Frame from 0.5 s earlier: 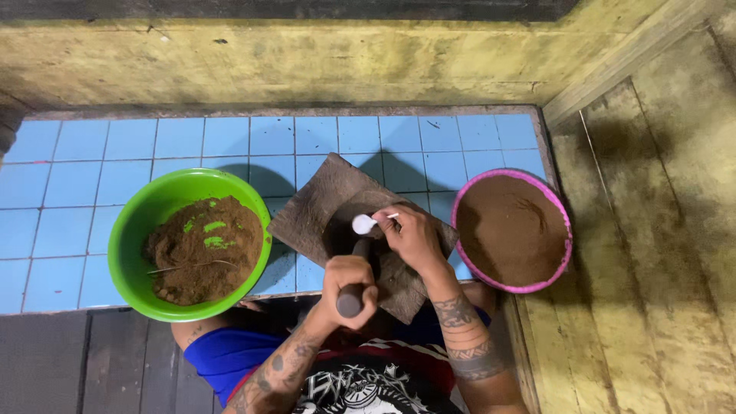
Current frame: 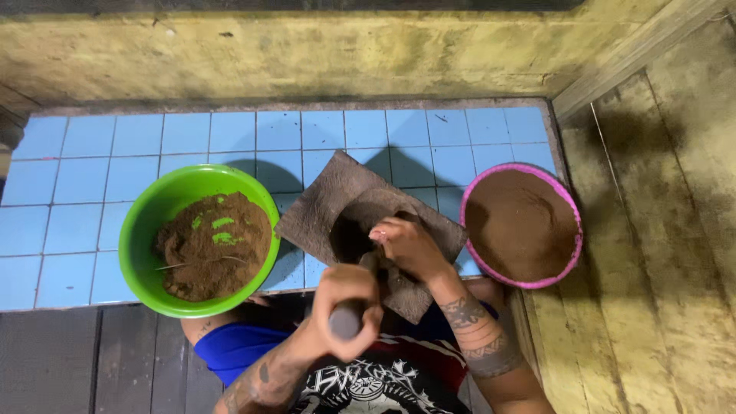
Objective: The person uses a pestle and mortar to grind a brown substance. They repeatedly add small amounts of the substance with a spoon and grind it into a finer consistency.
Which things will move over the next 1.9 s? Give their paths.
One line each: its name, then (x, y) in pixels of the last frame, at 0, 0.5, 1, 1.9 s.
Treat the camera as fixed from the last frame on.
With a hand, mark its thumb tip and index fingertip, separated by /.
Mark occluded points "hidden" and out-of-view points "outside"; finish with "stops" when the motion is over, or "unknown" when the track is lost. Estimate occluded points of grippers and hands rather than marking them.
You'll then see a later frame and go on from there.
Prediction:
dark wooden pestle: (351, 308) (364, 309) (365, 287) (356, 312)
left hand: (379, 313)/(364, 325) (396, 318)/(375, 325) (389, 287)/(372, 302) (397, 315)/(371, 327)

